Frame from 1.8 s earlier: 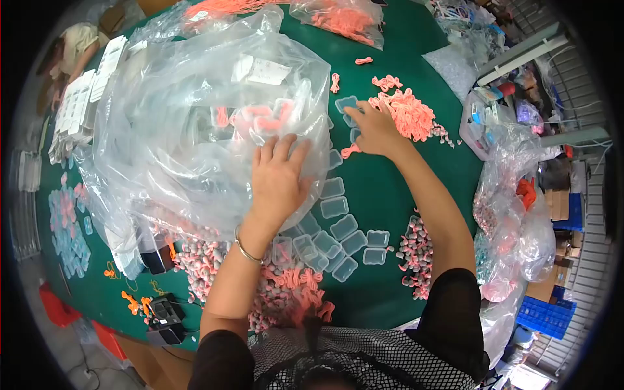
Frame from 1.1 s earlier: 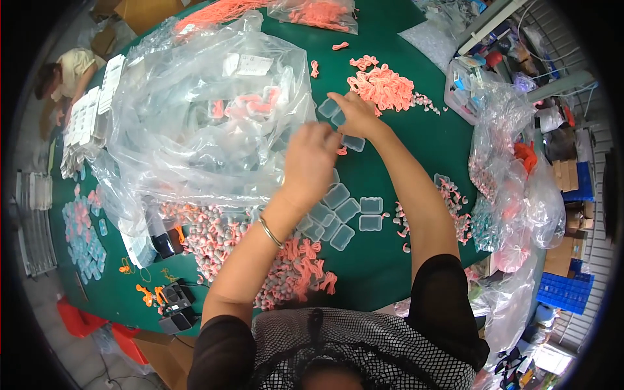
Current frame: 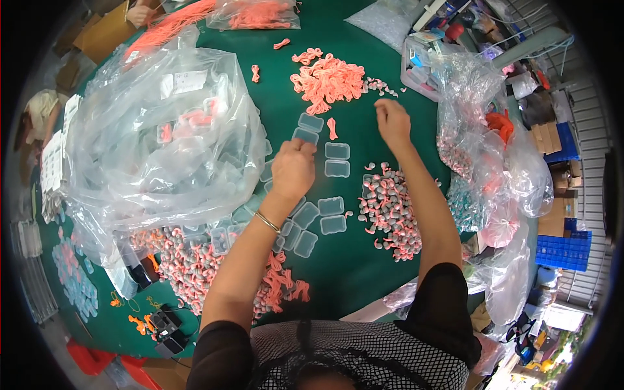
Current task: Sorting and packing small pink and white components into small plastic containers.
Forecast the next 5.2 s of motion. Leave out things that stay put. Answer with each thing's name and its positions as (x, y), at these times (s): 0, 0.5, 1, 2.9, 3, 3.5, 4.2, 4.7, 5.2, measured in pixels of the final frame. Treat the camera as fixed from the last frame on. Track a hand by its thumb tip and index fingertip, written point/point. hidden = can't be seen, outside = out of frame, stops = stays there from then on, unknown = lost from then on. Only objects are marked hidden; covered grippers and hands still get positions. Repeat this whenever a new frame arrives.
clear bag of pink and grey earplugs: (464, 122) (464, 122) (464, 122) (461, 117) (476, 131) (471, 155) (464, 160) (469, 171) (482, 195)
left hand: (309, 157)/(313, 150) (289, 149)/(292, 138) (327, 164)/(332, 147) (325, 158)/(326, 149) (367, 164)/(355, 141) (446, 193)/(447, 186) (450, 207)/(452, 204) (464, 239)/(478, 233) (467, 276)/(480, 271)
right hand: (379, 108)/(378, 105) (382, 98)/(384, 95) (357, 135)/(358, 134) (472, 138)/(469, 135) (471, 175)/(466, 171) (454, 165)/(445, 154) (433, 152)/(437, 129) (438, 135)/(447, 121) (492, 131)/(498, 124)

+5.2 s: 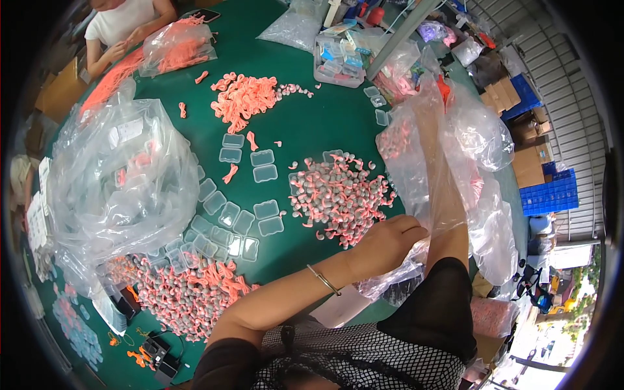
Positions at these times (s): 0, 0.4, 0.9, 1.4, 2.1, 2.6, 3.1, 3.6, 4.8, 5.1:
clear bag of pink and grey earplugs: (419, 161) (412, 165) (405, 165) (406, 158) (399, 151) (396, 139) (397, 149) (399, 147) (340, 149) (340, 149)
handful of pink and grey earplugs: hidden hidden hidden hidden hidden hidden (412, 176) (405, 198) (247, 147) (244, 156)
left hand: (410, 244)/(423, 235) (409, 233)/(420, 224) (411, 235)/(422, 225) (421, 218)/(431, 209) (397, 208)/(409, 198) (402, 180)/(411, 174) (383, 169)/(391, 163) (372, 170)/(377, 162) (249, 153)/(269, 138) (280, 168)/(294, 157)
right hand: (415, 97)/(421, 88) (392, 144)/(395, 136) (371, 155)/(375, 156) (374, 134)/(374, 133) (362, 137)/(366, 122) (382, 144)/(382, 136) (403, 164)/(403, 157) (402, 183)/(401, 168) (233, 136)/(233, 128) (234, 143)/(235, 135)

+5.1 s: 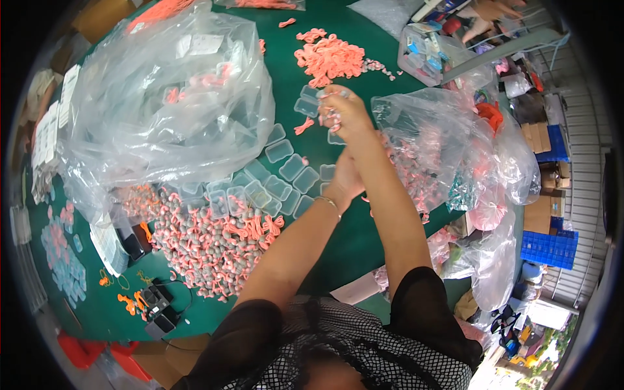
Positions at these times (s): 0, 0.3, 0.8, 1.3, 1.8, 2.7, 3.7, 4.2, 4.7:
clear bag of pink and grey earplugs: (421, 141) (434, 143) (455, 170) (443, 151) stops
handful of pink and grey earplugs: (331, 113) (342, 110) (333, 117) (334, 117) (282, 87) (282, 88) (292, 93) stops
left hand: (360, 137)/(378, 131) (393, 161)/(397, 157) (413, 233)/(423, 224) (286, 179)/(286, 176) (305, 124)/(302, 122) (289, 114)/(288, 111) (292, 123)/(295, 118) (332, 133)/(336, 130) (338, 143)/(338, 128)
right hand: (323, 97)/(324, 89) (331, 97)/(335, 90) (323, 105)/(327, 101) (324, 104)/(328, 102) (280, 89)/(282, 85) (282, 97)/(288, 81) (361, 115)/(361, 109) (347, 135)/(349, 130) (350, 118)/(351, 116)

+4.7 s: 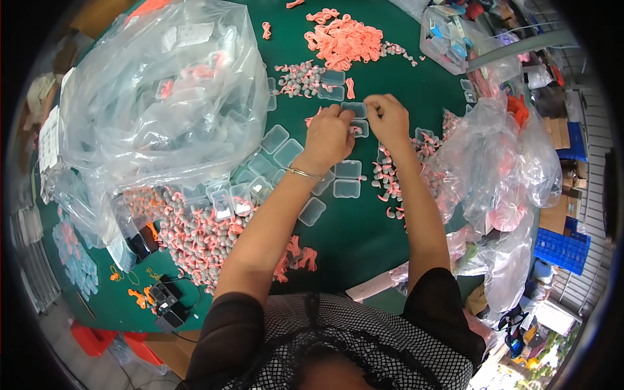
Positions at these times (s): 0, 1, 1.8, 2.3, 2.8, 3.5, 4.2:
small clear hinged container: (331, 85) (331, 85) (331, 85) (331, 85) (329, 87) (358, 110) (358, 116)
small coiled pink cord: (350, 88) (355, 128) hidden hidden hidden hidden hidden
left hand: (351, 134)/(351, 118) (345, 139)/(349, 118) (356, 132)/(357, 123) (182, 67)/(177, 66) (325, 131)/(330, 116) (329, 125)/(331, 120) (346, 119)/(347, 116)
right hand: (364, 107)/(365, 104) (363, 121)/(361, 112) (359, 137)/(361, 122) (336, 91)/(336, 68) (335, 99)/(340, 69) (369, 123)/(365, 117) (405, 71)/(408, 71)

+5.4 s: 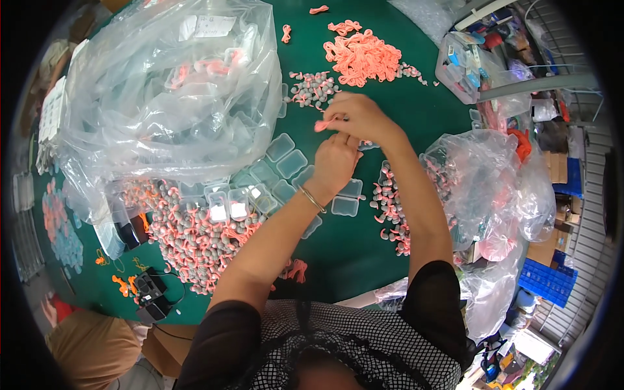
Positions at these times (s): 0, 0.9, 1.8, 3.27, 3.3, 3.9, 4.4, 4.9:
small clear hinged container: (316, 192) (316, 192) (316, 192) (316, 192) (316, 192) (327, 163) (341, 150) (361, 133)
small coiled pink cord: (323, 125) (366, 137) hidden hidden hidden hidden hidden hidden
left hand: (360, 153)/(358, 136) (359, 149)/(357, 123) (256, 80)/(244, 79) (317, 126)/(321, 112) (319, 131)/(324, 118) (318, 164)/(321, 136) (335, 166)/(338, 150) (345, 141)/(357, 132)
right hand: (331, 127)/(330, 121) (375, 125)/(372, 110) (364, 118)/(363, 103) (350, 115)/(351, 112) (349, 116)/(350, 112) (349, 111)/(351, 107) (355, 107)/(354, 102) (360, 102)/(361, 95)

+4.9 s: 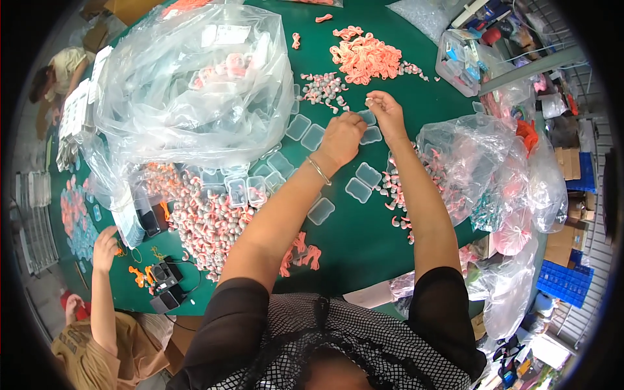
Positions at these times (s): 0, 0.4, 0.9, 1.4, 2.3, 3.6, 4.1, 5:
left hand: (355, 136)/(365, 127) (340, 109)/(345, 107) (361, 123)/(359, 119) (365, 136)/(363, 133) (360, 140)/(357, 137) (359, 149)/(358, 128) (359, 149)/(356, 124) (249, 76)/(237, 74)
right hand: (367, 100)/(368, 94) (372, 103)/(374, 97) (373, 106)/(374, 102) (403, 79)/(406, 76) (373, 139)/(372, 136) (374, 134)/(374, 128) (373, 125)/(370, 115) (372, 101)/(373, 91)

